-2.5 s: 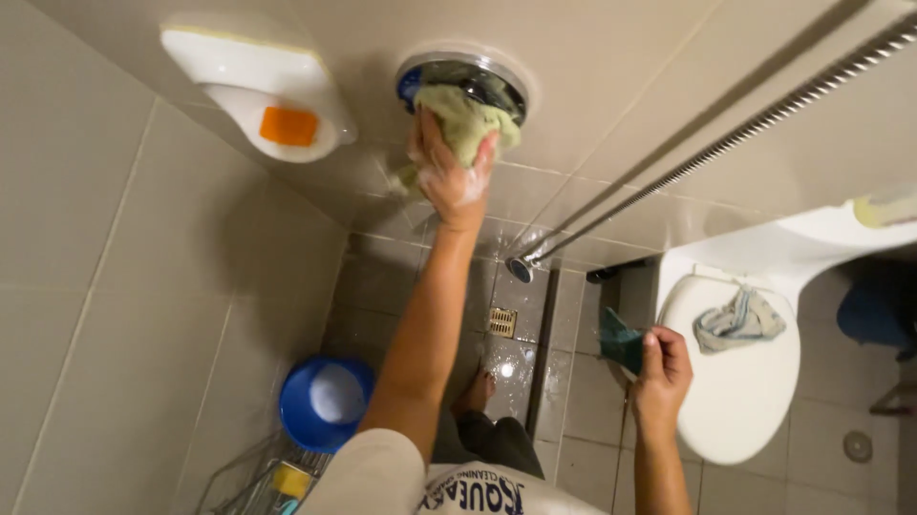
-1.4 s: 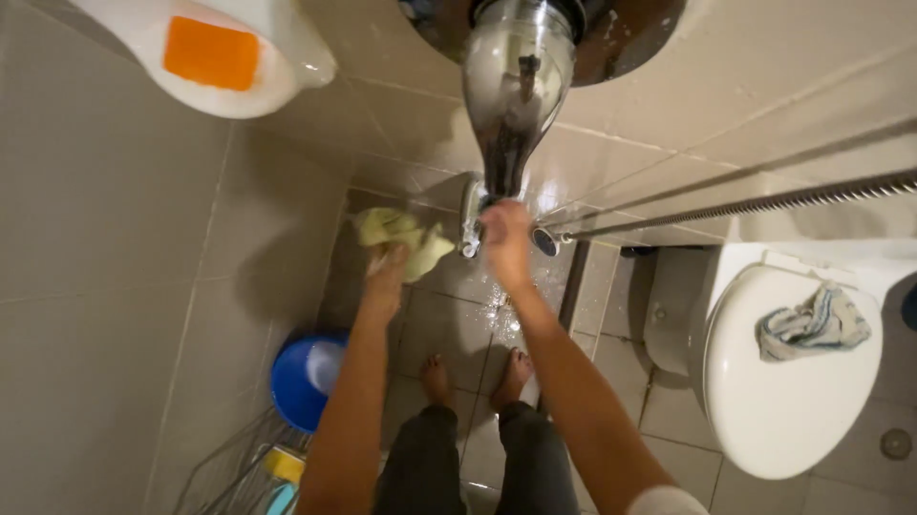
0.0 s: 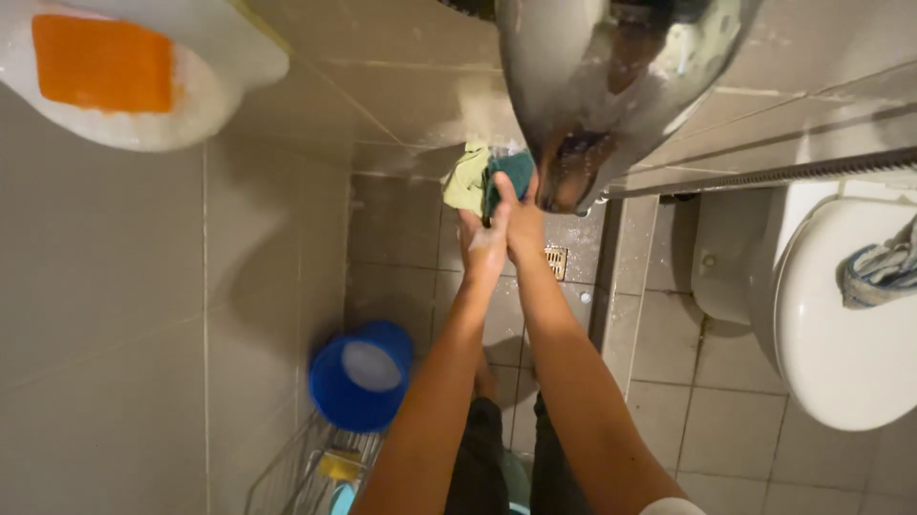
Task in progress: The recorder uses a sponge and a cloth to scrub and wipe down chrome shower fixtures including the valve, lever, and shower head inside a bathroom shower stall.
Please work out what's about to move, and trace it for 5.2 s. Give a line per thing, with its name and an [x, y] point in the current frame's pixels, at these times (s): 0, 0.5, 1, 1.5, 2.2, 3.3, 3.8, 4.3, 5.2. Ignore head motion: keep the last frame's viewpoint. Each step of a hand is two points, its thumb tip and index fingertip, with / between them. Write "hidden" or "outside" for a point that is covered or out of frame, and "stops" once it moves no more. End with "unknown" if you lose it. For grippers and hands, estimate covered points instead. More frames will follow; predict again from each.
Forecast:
light green cloth: [466, 180] [464, 174] [463, 169] [466, 174] [459, 173] [434, 245] [444, 224] [479, 202] hidden
dark green scouring pad: [509, 177] [504, 199] [501, 172] [504, 198] [496, 180] [508, 155] [500, 178] [500, 156] [495, 162]
left hand: [505, 198]/[470, 173] [477, 195]/[470, 188] [473, 192]/[471, 184] [475, 198]/[462, 182] [467, 198]/[458, 186] [413, 236]/[412, 238] [420, 206]/[424, 202] [502, 205]/[468, 190] [511, 212]/[473, 188]
right hand: [504, 177]/[523, 161] [506, 187]/[518, 172] [514, 167]/[520, 160] [504, 190]/[507, 185] [506, 163]/[522, 152] [510, 140]/[542, 131] [504, 159]/[513, 158] [503, 145]/[508, 143] [496, 142]/[501, 145]

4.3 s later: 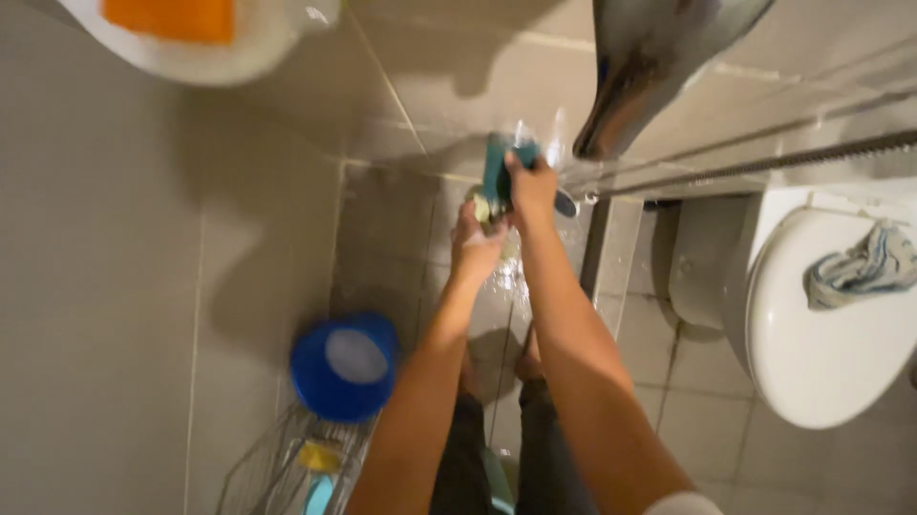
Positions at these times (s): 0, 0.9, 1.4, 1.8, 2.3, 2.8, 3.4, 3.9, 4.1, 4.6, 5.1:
light green cloth: [483, 209] hidden hidden hidden [438, 210] [465, 192] [426, 205] [443, 208] [434, 193] [439, 217] [457, 217]
dark green scouring pad: [504, 166] [499, 171] [503, 188] [498, 197] [549, 288] [552, 293] [446, 220] [497, 172] [463, 216] [476, 222] [487, 227]
left hand: [506, 213]/[473, 197] [514, 220]/[477, 195] [515, 219]/[480, 187] [499, 231]/[476, 198] [444, 211]/[405, 183] [459, 167]/[462, 173] [426, 195]/[444, 192] [439, 204]/[442, 207] [435, 196]/[437, 211] [447, 238]/[444, 225] [470, 225]/[449, 198]
right hand: [508, 155]/[513, 153] [502, 152]/[506, 155] [509, 170]/[512, 167] [501, 183]/[503, 180] [551, 276]/[545, 267] [559, 285]/[548, 280] [442, 228]/[470, 193] [484, 177]/[488, 183] [461, 227]/[484, 198] [496, 205]/[482, 212] [492, 223]/[509, 196]

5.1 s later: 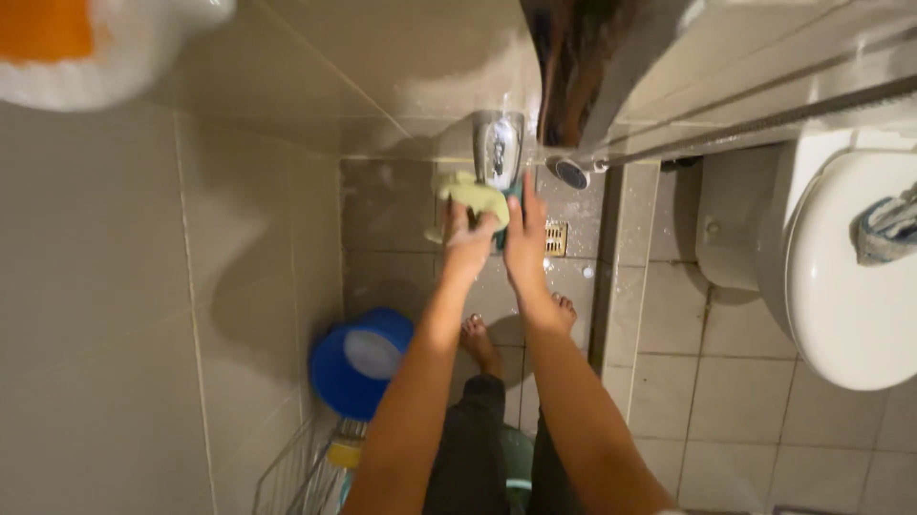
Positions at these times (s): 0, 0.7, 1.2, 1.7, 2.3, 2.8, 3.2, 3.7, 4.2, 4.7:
light green cloth: [476, 200] [466, 186] [469, 192] [468, 217] [474, 241] [470, 239] [478, 244] [477, 240] [477, 244] [486, 239]
dark green scouring pad: [509, 207] [501, 165] [495, 206] [493, 256] [493, 241] [484, 277] [492, 250] [499, 263] [505, 250] [520, 236]
left hand: [490, 208]/[466, 181] [472, 207]/[463, 185] [471, 206]/[458, 182] [478, 230]/[473, 206] [471, 240]/[478, 230] [470, 243]/[479, 233] [474, 240]/[483, 228] [474, 240]/[484, 229] [476, 244]/[484, 233] [488, 252]/[492, 236]
right hand: [513, 202]/[528, 173] [498, 166]/[523, 132] [497, 200]/[511, 169] [488, 256]/[511, 229] [497, 238]/[503, 215] [483, 271]/[498, 261] [482, 249]/[500, 229] [490, 264]/[493, 245] [494, 254]/[498, 224] [535, 236]/[510, 213]

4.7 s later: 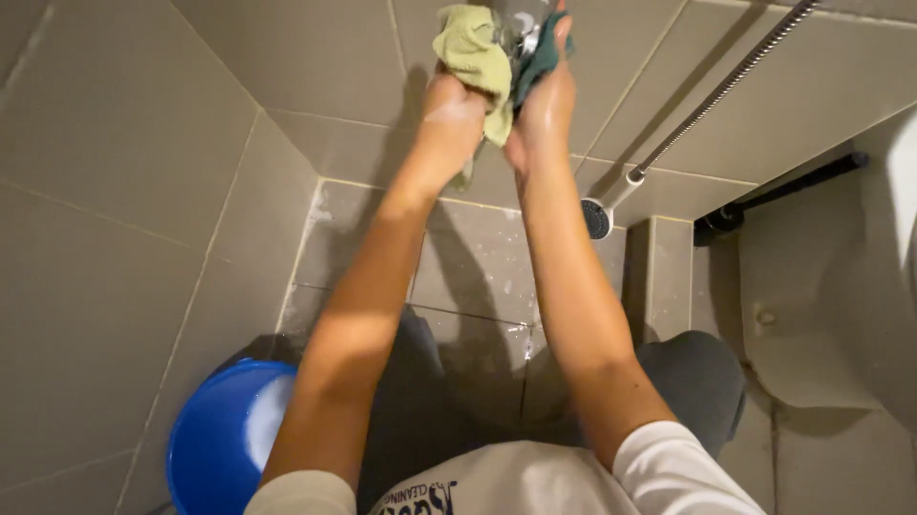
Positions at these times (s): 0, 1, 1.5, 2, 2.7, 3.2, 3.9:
light green cloth: [477, 60] [552, 73] [510, 93] [513, 96] [436, 68] [417, 71] [421, 85]
dark green scouring pad: [539, 57] [558, 13] [548, 52] [556, 82] [515, 36] [452, 101] [453, 94]
left hand: [478, 92]/[488, 57] [571, 55]/[554, 36] [517, 80]/[512, 51] [522, 82]/[527, 49] [459, 90]/[442, 60] [448, 107]/[428, 69] [454, 116]/[412, 64]
right hand: [571, 25]/[522, 14] outside [581, 3]/[520, 17] [576, 33]/[536, 40] outside [416, 74]/[417, 53] [421, 70]/[425, 68]

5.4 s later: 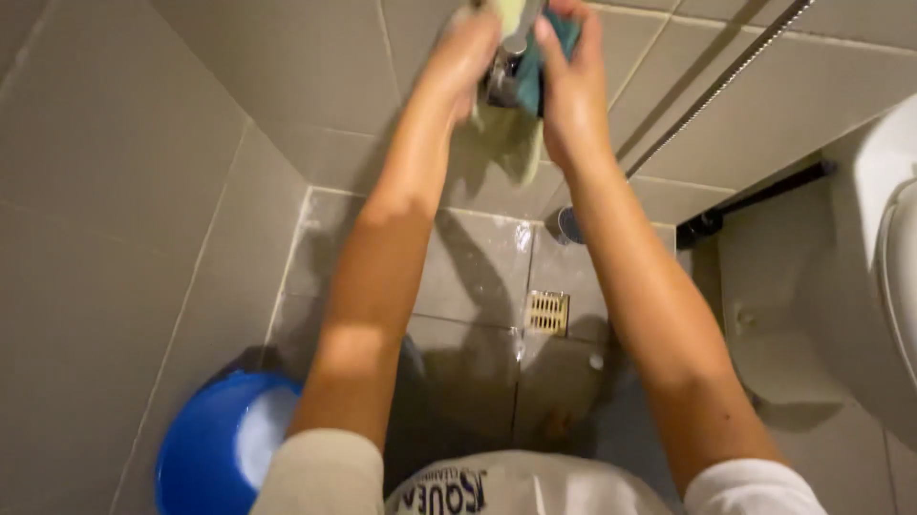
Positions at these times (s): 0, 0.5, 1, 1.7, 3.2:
light green cloth: [509, 129] [526, 91] [518, 194] [483, 246] [585, 254]
dark green scouring pad: [542, 60] hidden hidden [475, 202] [553, 63]
left hand: [494, 43]/[511, 55] [511, 49]/[539, 45] [512, 149]/[512, 137] [484, 179]/[495, 176] [568, 80]/[549, 26]

